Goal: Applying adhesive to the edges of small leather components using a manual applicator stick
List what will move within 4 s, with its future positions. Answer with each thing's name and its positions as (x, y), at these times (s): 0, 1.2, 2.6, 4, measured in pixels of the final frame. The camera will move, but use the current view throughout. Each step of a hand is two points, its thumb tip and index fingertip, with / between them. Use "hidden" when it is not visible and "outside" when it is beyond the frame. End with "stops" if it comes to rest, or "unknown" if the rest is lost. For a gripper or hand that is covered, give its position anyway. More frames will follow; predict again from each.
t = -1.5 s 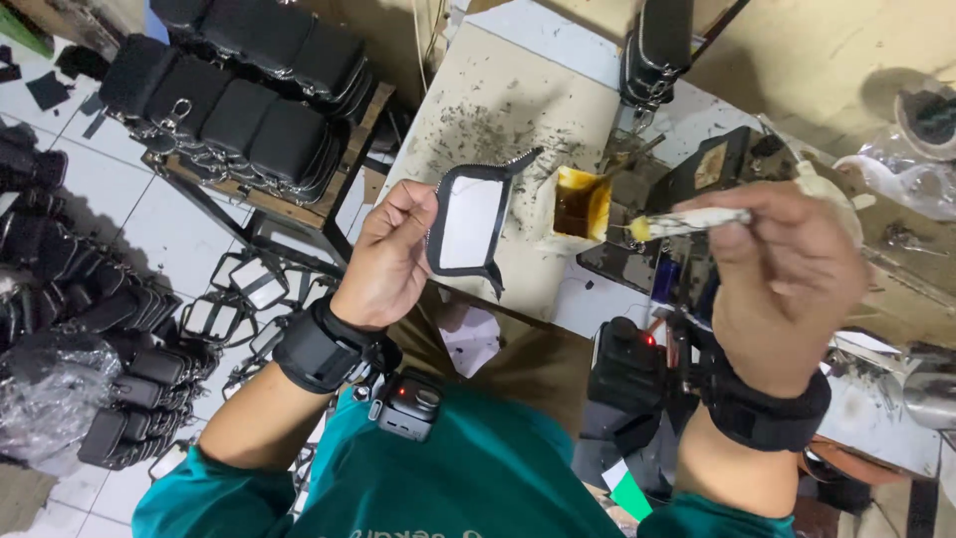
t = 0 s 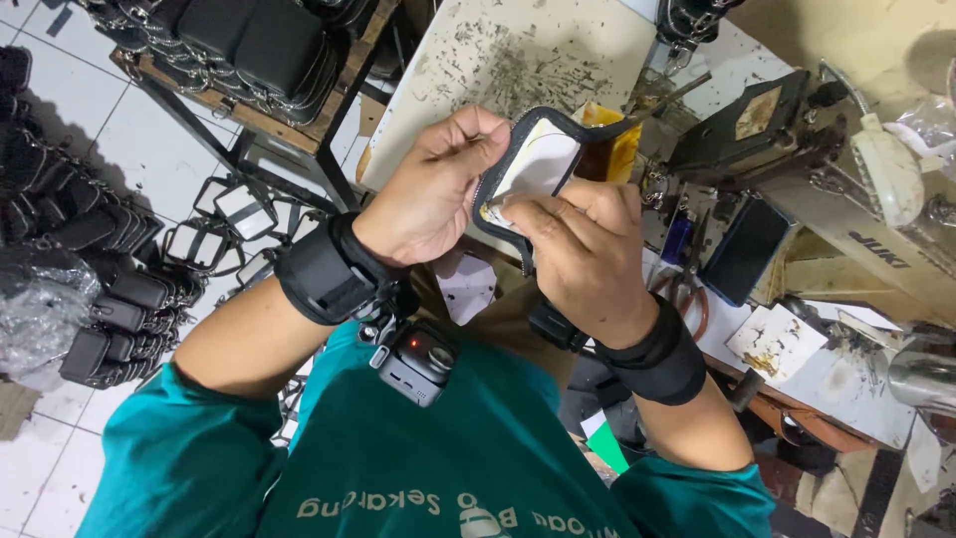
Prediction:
open black zip pouch with white lining: (530, 172) (528, 167) (524, 206) (511, 188)
white glue applicator stick: (500, 214) (488, 224) (566, 177) (530, 220)
left hand: (511, 136)/(520, 145) (500, 122)/(504, 130) (520, 157)/(521, 174) (486, 136)/(487, 152)
right hand: (521, 208)/(504, 212) (500, 255)/(497, 255) (559, 188)/(558, 193) (549, 243)/(518, 234)

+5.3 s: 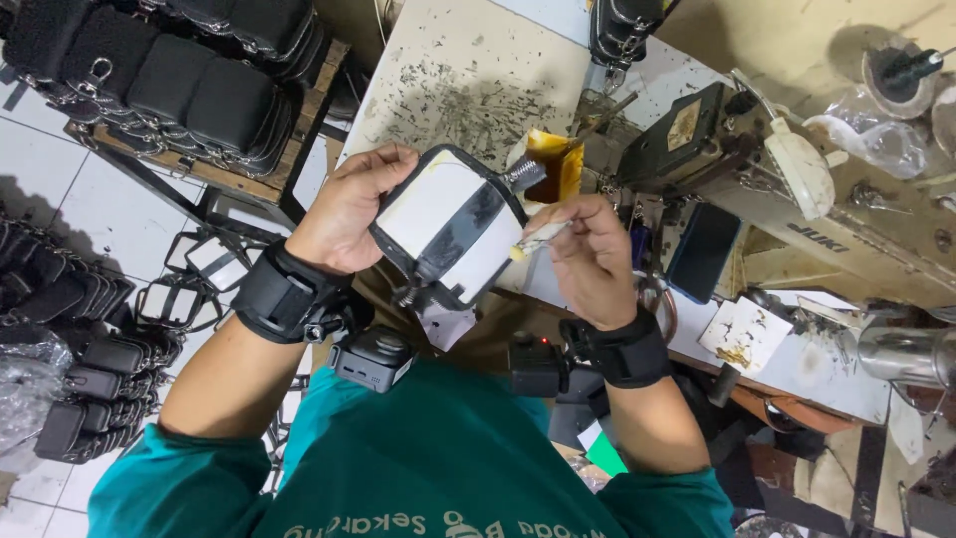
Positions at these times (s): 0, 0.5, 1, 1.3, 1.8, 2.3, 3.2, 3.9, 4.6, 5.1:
open black zip pouch with white lining: (453, 227) (511, 167) (455, 137) (378, 126) (392, 150) (429, 144) (493, 175) (490, 185) stops
white glue applicator stick: (539, 236) (560, 193) (533, 199) (574, 164) (545, 171) (573, 175) (497, 168) (484, 186) (471, 221) (464, 229)
left hand: (407, 160)/(416, 167) (404, 200)/(441, 207) (395, 182)/(396, 173) (324, 162)/(315, 160) (336, 173)/(339, 174) (380, 174)/(392, 160) (446, 188)/(462, 184) (453, 194)/(470, 191) stops
right hand: (557, 232)/(561, 221) (585, 202)/(584, 190) (554, 198)/(552, 185) (589, 161)/(580, 158) (556, 167)/(544, 154) (586, 165)/(571, 154) (523, 163)/(510, 147) (500, 177)/(489, 166) (484, 211)/(472, 209) (488, 228)/(462, 231)

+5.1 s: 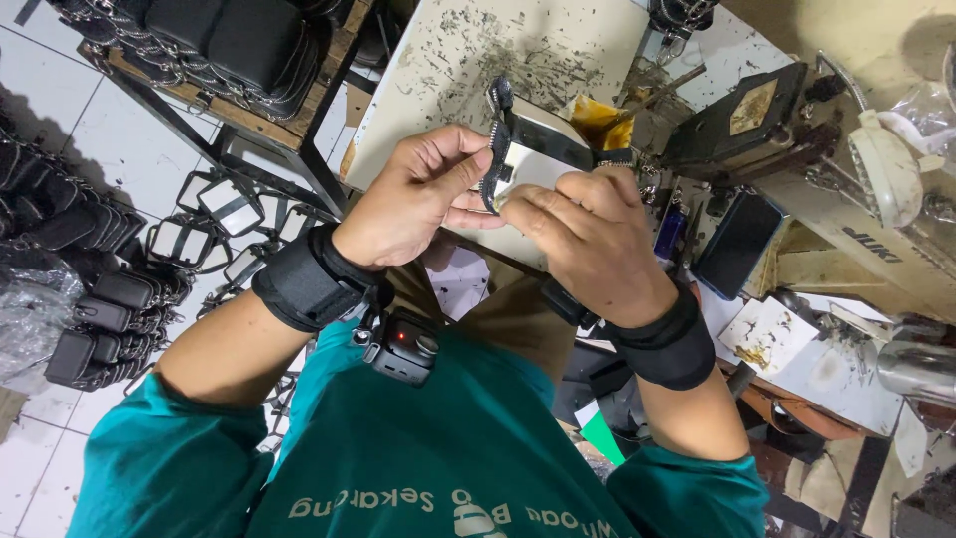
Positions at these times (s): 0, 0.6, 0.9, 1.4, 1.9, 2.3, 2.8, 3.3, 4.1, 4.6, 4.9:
open black zip pouch with white lining: (538, 157) (535, 173) (536, 172) (547, 153) (523, 144) (539, 106) (438, 83) (440, 122) (505, 159) (518, 178) (517, 186)
white glue applicator stick: (505, 200) (527, 178) (531, 180) (521, 193) (578, 187) (586, 155) (642, 138) (601, 138) (608, 153) (545, 136) (531, 138)
left hand: (492, 154)/(502, 163) (502, 169)/(514, 177) (501, 169)/(515, 176) (500, 161)/(516, 165) (457, 123)/(475, 129) (486, 161)/(500, 147) (385, 90)/(385, 98) (390, 115)/(389, 119) (457, 142)/(458, 141) (481, 159)/(490, 157) (484, 160)/(493, 159)
right hand: (532, 202)/(502, 202) (573, 180)/(530, 174) (572, 180)/(531, 178) (549, 196)/(514, 195) (602, 185)/(599, 172) (620, 165)/(612, 147) (665, 144)/(665, 128) (606, 130)/(601, 125) (633, 154)/(627, 130) (573, 136)/(557, 120) (559, 140)/(539, 128)

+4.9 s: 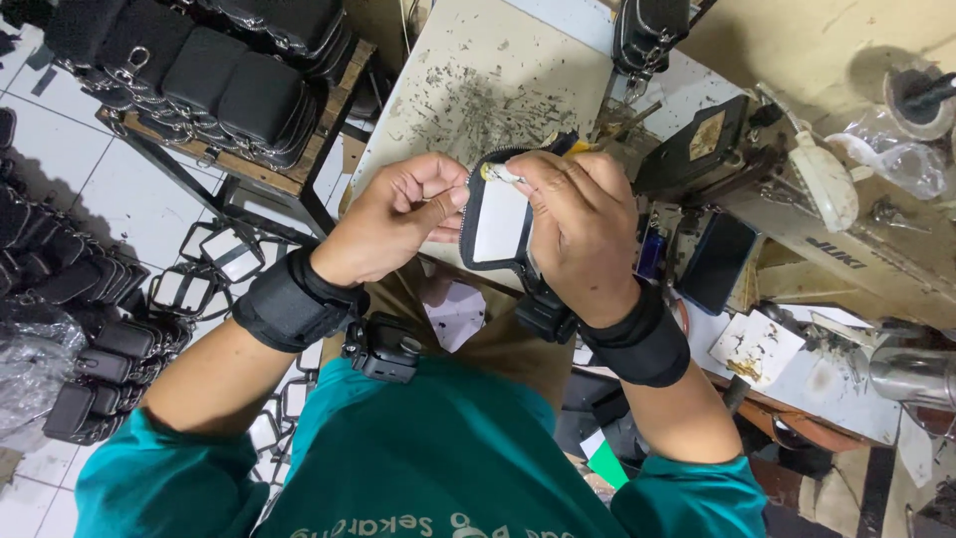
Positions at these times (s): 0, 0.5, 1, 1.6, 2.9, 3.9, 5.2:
open black zip pouch with white lining: (497, 217) (492, 205) (490, 199) (487, 201) (497, 239) (489, 226) (470, 237)
white glue applicator stick: (502, 173) (477, 213) (464, 242) (465, 256) (512, 198) (478, 277) (523, 216)
left hand: (465, 196)/(473, 194) (456, 183)/(461, 187) (463, 179)/(459, 186) (460, 174)/(459, 184) (468, 202)/(476, 207) (454, 194)/(456, 202) (440, 209)/(447, 215)
right hand: (527, 174)/(509, 164) (499, 211)/(482, 209) (482, 245)/(462, 246) (476, 270)/(471, 269) (534, 214)/(510, 204) (493, 287)/(465, 288) (559, 228)/(524, 221)

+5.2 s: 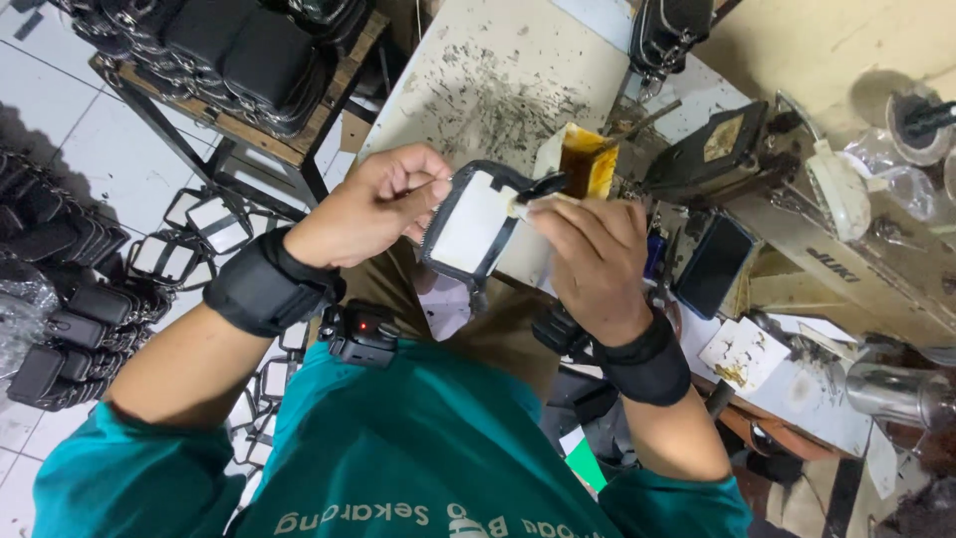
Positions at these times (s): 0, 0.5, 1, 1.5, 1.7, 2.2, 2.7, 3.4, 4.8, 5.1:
open black zip pouch with white lining: (476, 223) (277, 212) (171, 310) (225, 351) (216, 364) (294, 332) hidden hidden hidden hidden
white glue applicator stick: (533, 206) (552, 229) (512, 233) (481, 230) (486, 231) (471, 247) (504, 249) (635, 235) (630, 275) (632, 278)
stack of black zip pouches: (671, 33) (671, 33) (671, 33) (671, 33) (671, 33) (671, 33) (671, 33) (671, 33) (666, 51) (675, 73)
left hand: (447, 191)/(454, 198) (224, 191)/(220, 197) (111, 313)/(124, 315) (190, 351)/(191, 352) (190, 361)/(185, 365) (267, 330)/(274, 324) (201, 256)/(206, 259) (485, 62)/(468, 65) (673, 76)/(623, 51) (668, 102)/(629, 80)
right hand: (570, 221)/(534, 212) (572, 240)/(578, 233) (527, 243)/(533, 231) (489, 237)/(501, 222) (493, 243)/(507, 224) (481, 251)/(492, 240) (522, 254)/(521, 248) (645, 260)/(658, 248) (634, 291)/(646, 284) (639, 292)/(644, 285)

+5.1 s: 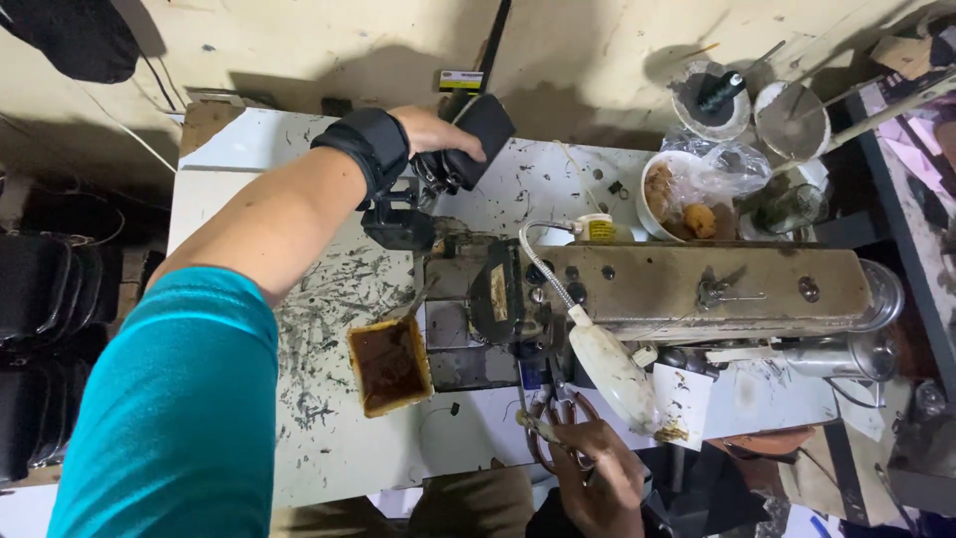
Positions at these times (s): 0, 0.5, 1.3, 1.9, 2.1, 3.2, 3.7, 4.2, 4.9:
white glue applicator stick: (539, 427) (546, 430) (535, 459) (487, 489) (484, 489) (476, 467) (471, 437) (438, 402) (350, 457)
stack of black zip pouches: (469, 142) (499, 177) (210, 293) (170, 390) (154, 396) (140, 361) outside stops
closed black zip pouch: hidden hidden hidden hidden hidden (198, 227) (137, 353) (278, 450) (312, 500)
left hand: (487, 161)/(444, 139) (503, 204)/(474, 125) (271, 287)/(160, 160) (242, 342)/(204, 248) (221, 327)/(240, 281) (243, 278)/(175, 228) (171, 367)/(155, 329) (327, 505)/(279, 392) (344, 508)/(326, 422)
right hand: (554, 440)/(554, 433) (558, 441)/(561, 437) (550, 476)/(547, 459) (508, 503)/(508, 492) (501, 501)/(508, 490) (498, 485)/(500, 463) (506, 461)/(507, 451) (394, 477)/(436, 428) (360, 505)/(330, 508)

